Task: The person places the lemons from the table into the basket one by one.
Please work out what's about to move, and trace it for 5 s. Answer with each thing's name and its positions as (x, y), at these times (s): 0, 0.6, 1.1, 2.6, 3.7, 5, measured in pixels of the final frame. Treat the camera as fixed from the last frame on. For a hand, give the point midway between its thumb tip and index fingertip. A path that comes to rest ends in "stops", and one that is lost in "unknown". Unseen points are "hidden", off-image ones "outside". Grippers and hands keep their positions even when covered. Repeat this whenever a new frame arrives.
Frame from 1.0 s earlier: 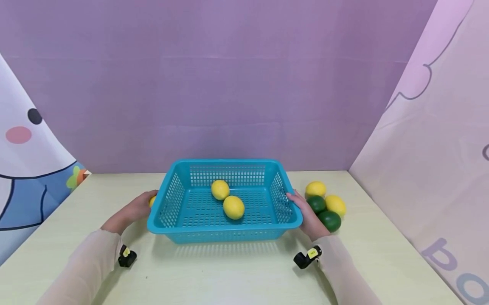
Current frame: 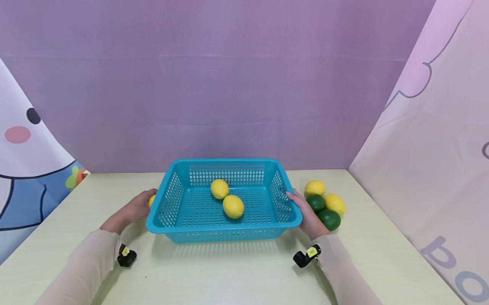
yellow lemon: (153, 202) (150, 196) (147, 190) (147, 165) (173, 153) (197, 160)
left hand: (160, 203) (156, 197) (152, 189) (152, 164) (178, 153) (202, 161)

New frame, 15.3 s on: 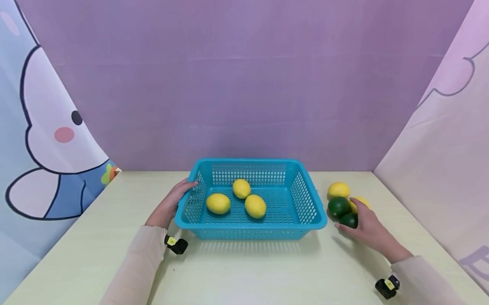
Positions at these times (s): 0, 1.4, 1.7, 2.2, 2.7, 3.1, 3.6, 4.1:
dark green lemon: (351, 223) (348, 225) (348, 226) (348, 226) (349, 220) (347, 210) (342, 197) (335, 184)
right hand: (342, 213) (340, 230) (341, 231) (341, 231) (342, 225) (340, 215) (334, 201) (325, 188)

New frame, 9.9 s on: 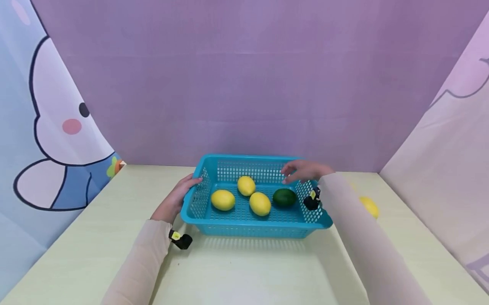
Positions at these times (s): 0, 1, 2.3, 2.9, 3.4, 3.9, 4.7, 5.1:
yellow lemon: (368, 208) (368, 208) (364, 209) (366, 210) (369, 212) (374, 212) (379, 208) (380, 202)
right hand: (281, 178) (331, 166) (355, 204) (359, 208) (362, 210) (367, 209) (373, 206) (372, 200)

